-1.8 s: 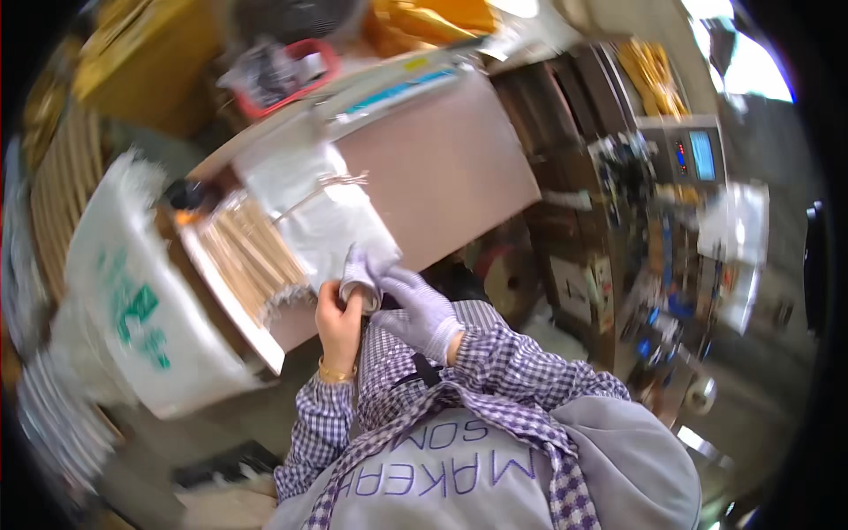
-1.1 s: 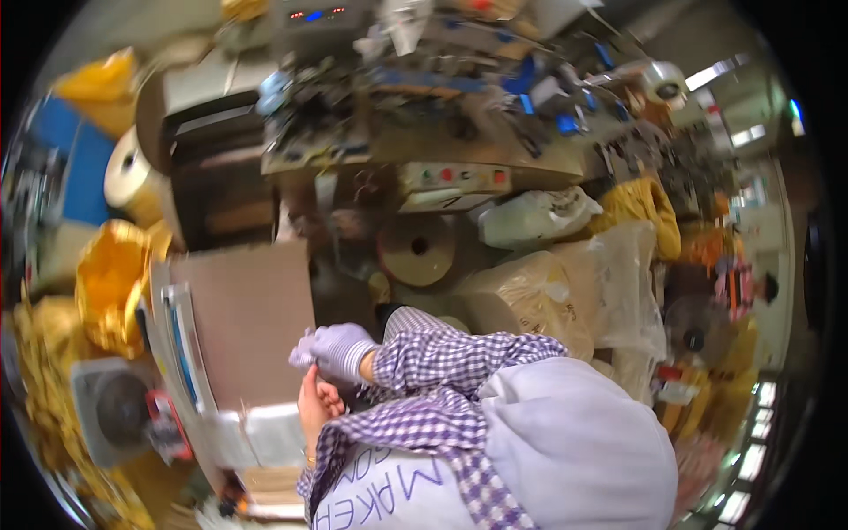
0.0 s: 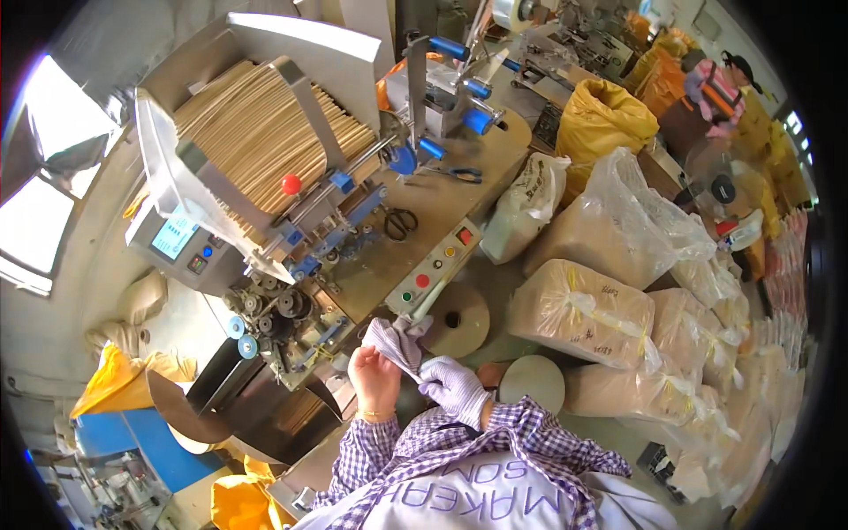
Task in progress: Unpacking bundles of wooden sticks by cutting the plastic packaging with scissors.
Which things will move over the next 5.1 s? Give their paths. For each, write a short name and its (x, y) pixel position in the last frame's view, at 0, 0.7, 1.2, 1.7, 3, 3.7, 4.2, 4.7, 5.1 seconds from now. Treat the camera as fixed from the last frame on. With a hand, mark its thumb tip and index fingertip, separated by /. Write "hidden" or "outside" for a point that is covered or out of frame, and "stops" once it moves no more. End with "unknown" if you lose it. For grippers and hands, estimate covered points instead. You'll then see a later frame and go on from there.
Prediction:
black-handled scissors: (399, 223) (399, 223) (399, 223) (399, 223) (399, 223) (399, 223) (375, 224) (437, 244) (552, 414)
left hand: (372, 348)/(377, 342) (433, 316)/(443, 309) (440, 308)/(479, 293) (415, 308)/(456, 315) (417, 302)/(448, 281) (509, 273)/(520, 285) (375, 214)/(354, 220) (433, 237)/(429, 245) (524, 416)/(522, 408)
right hand: (425, 384)/(428, 378) (446, 383)/(445, 376) (458, 369)/(456, 364) (449, 375)/(447, 370) (449, 358)/(454, 338) (484, 371)/(482, 366) (506, 427)/(503, 435) (514, 433)/(509, 435) (536, 412)/(529, 407)

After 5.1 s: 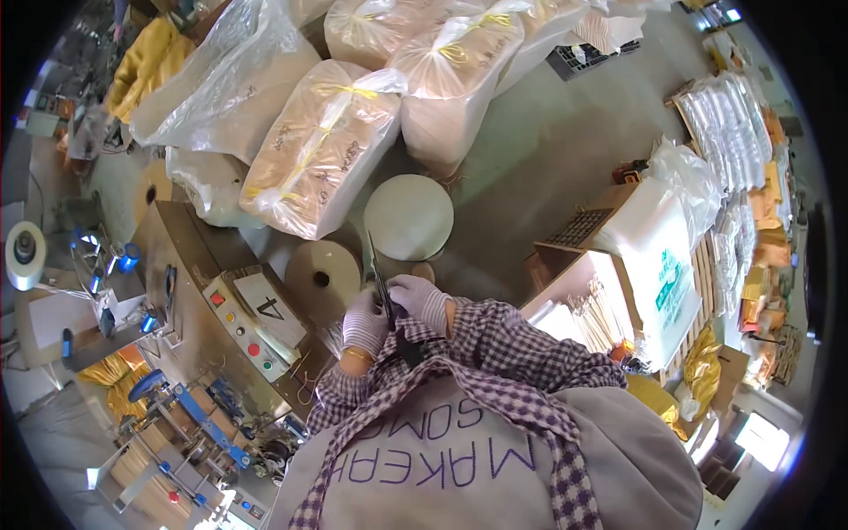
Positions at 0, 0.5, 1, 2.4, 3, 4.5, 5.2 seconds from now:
black-handled scissors: (382, 288) (451, 279) (490, 261) (266, 172) (266, 203) (342, 141) (323, 117)
yellow plastic tie strips: (272, 199) (272, 199) (272, 199) (272, 199) (272, 199) (296, 199) (312, 217)
left hand: (388, 303)/(379, 299) (434, 308)/(425, 292) (365, 320)/(352, 318) (294, 198)/(308, 195) (304, 209)/(310, 203) (323, 204)/(324, 209) (310, 216)/(315, 213)
right hand: (387, 288)/(384, 285) (428, 287)/(428, 283) (464, 259)/(462, 263) (289, 178)/(312, 185) (287, 198)/(307, 211) (366, 163)/(381, 162) (344, 135)/(351, 133)

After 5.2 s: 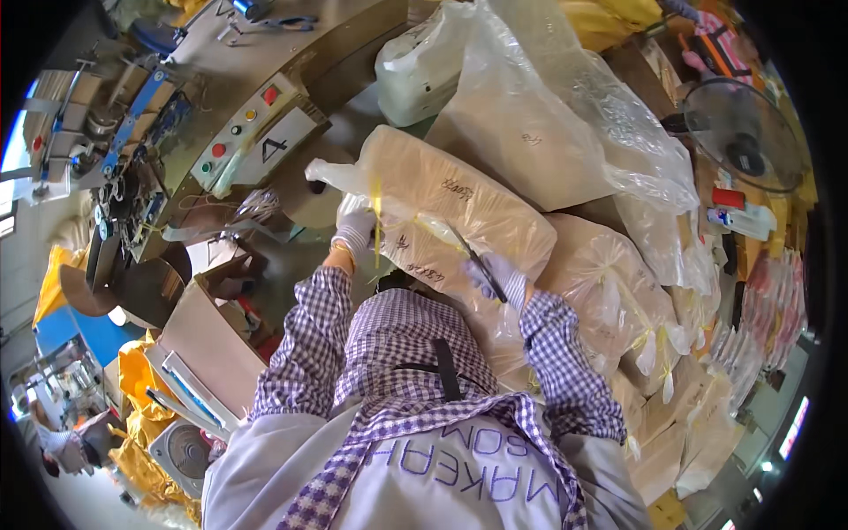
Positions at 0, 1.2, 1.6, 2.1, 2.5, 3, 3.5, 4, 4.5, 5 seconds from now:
black-handled scissors: (482, 269) (470, 243) (452, 241) (507, 272) (464, 257) (462, 252) (495, 249) (497, 272) (492, 271) (544, 298)
yellow plastic tie strips: (376, 219) (405, 245) (415, 246) (419, 262) (420, 258) (418, 260) (431, 270) (430, 254) (464, 308) (447, 324)
left hand: (377, 217)/(381, 218) (388, 235)/(397, 251) (394, 241)/(411, 247) (400, 256)/(406, 257) (399, 256)/(407, 257) (397, 258)/(405, 258) (420, 270)/(415, 272) (422, 241)/(416, 232) (459, 280)/(451, 281) (448, 298)/(434, 303)
right hand: (465, 269)/(467, 272) (453, 246)/(467, 258) (437, 249)/(468, 244) (490, 272)/(498, 286) (449, 260)/(465, 275) (445, 257)/(462, 270) (474, 250)/(488, 264) (483, 280)/(499, 288) (473, 275)/(488, 283) (525, 291)/(523, 300)

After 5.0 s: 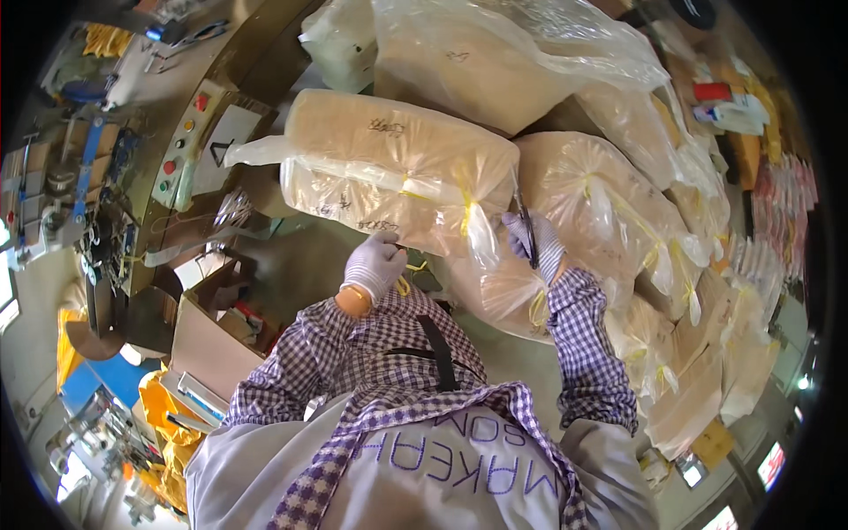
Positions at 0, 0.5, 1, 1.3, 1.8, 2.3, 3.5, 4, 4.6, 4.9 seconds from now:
black-handled scissors: (525, 223) (465, 233) (490, 263) (486, 264) (487, 265) (480, 255) (501, 263) (490, 260) stops
left hand: (411, 246)/(400, 256) (476, 221)/(455, 217) (468, 225)/(464, 222) (467, 226)/(464, 223) (469, 227)/(466, 223) (469, 224)/(465, 222) (476, 219)/(466, 228) (471, 225)/(467, 228) (470, 230)/(463, 226) (469, 229)/(464, 220)
right hand: (500, 219)/(501, 231) (466, 246)/(476, 243) (499, 245)/(474, 272) (493, 247)/(469, 276) (495, 249)/(471, 278) (475, 240)/(462, 265) (506, 238)/(485, 269) (495, 237)/(474, 262) stops

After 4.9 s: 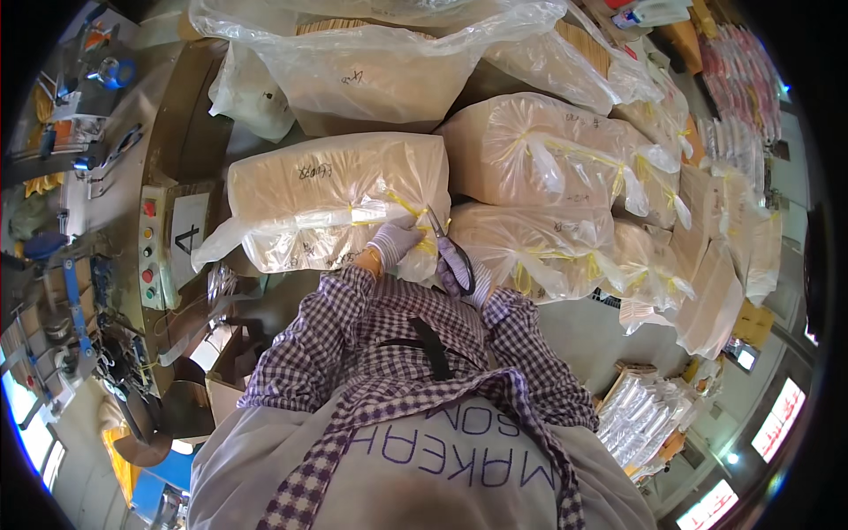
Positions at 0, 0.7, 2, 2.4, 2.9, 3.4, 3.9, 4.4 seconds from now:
black-handled scissors: (448, 253) (451, 258) (590, 264) (583, 280) (576, 275) (542, 291) (539, 294) (522, 287)
yellow plastic tie strips: hidden hidden (484, 307) (504, 253) (516, 251) hidden hidden hidden
left hand: (423, 231)/(417, 222) (398, 226)/(406, 239) (468, 279)/(469, 278) (502, 223)/(505, 238) (515, 250)/(506, 249) (505, 274)/(501, 267) stops
right hand: (444, 237)/(441, 265) (432, 257)/(436, 253) (583, 272)/(582, 269) (577, 289)/(576, 288) (577, 263)/(572, 287) (538, 275)/(539, 305) (535, 279)/(536, 309) (507, 279)/(518, 295)

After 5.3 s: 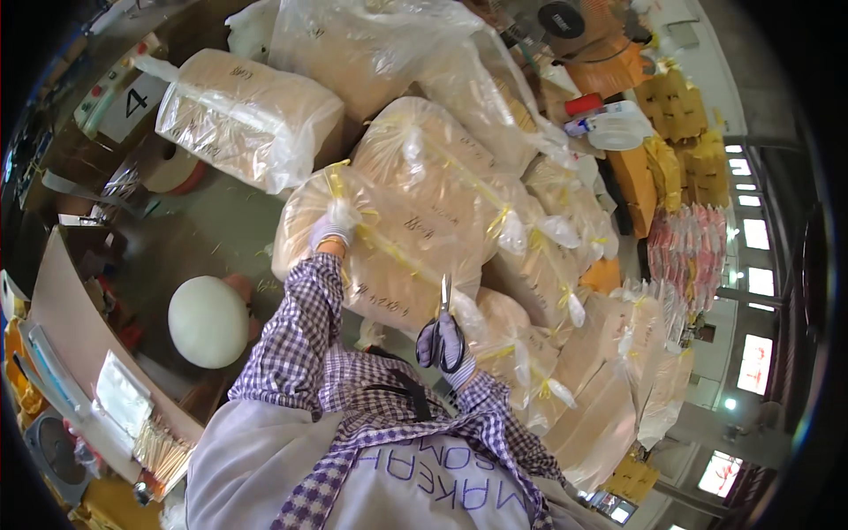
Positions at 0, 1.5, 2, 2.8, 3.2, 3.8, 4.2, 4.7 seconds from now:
black-handled scissors: (443, 327) (430, 280) (433, 282) (462, 269) (451, 276) (456, 288) (465, 302) (467, 299)
yellow plastic tie strips: hidden (387, 332) (393, 335) (400, 357) (394, 280) (406, 302) (437, 339) (436, 338)
yellow plastic tie string: (341, 193) (354, 276) (365, 270) hidden hidden hidden hidden hidden
left hand: (351, 214)/(347, 212) (370, 283)/(375, 294) (376, 285)/(380, 299) (396, 355)/(395, 347) (376, 265)/(375, 256) (392, 307)/(385, 300) (416, 340)/(419, 326) (417, 341)/(421, 325)
right hand: (448, 313)/(428, 340) (416, 285)/(428, 295) (419, 286)/(433, 296) (449, 266)/(449, 278) (435, 277)/(442, 285) (441, 282)/(448, 293) (450, 311)/(465, 314) (449, 308)/(464, 311)

